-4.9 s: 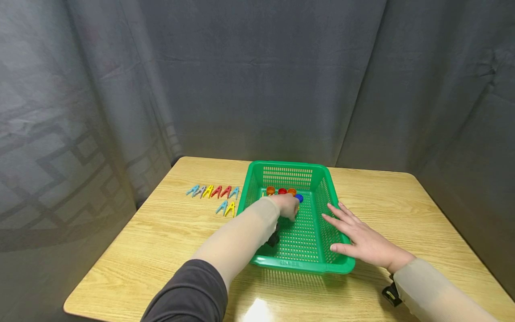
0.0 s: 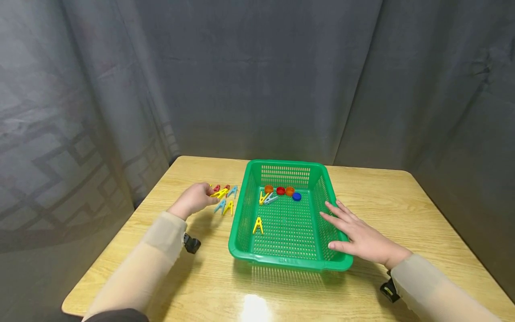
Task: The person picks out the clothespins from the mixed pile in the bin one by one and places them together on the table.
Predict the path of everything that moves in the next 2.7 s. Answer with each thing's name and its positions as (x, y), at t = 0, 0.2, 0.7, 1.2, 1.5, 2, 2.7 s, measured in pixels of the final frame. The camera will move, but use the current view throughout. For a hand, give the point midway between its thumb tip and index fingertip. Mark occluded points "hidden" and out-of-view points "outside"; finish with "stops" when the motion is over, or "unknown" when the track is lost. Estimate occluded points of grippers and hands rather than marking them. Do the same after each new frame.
yellow clothespin: (220, 193) (216, 197) (212, 200) (213, 201) stops
left hand: (216, 200) (212, 204) (210, 209) (210, 210) (211, 210) (211, 197) unknown

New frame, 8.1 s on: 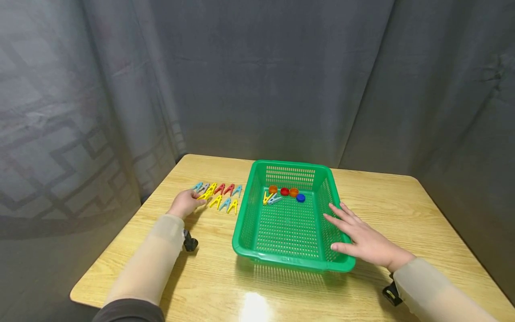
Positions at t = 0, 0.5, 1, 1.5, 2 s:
left hand: (204, 202) (206, 206) (208, 206) (213, 184) unknown

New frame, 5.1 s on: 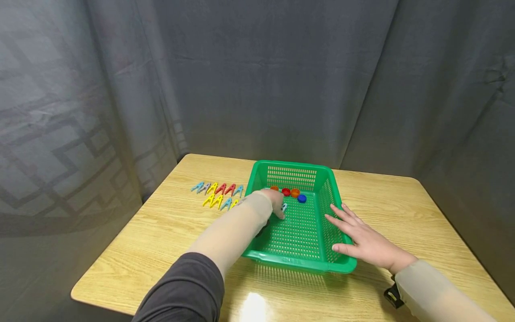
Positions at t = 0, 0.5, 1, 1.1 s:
gray-blue clothespin: (284, 207) (287, 212) (296, 207) hidden

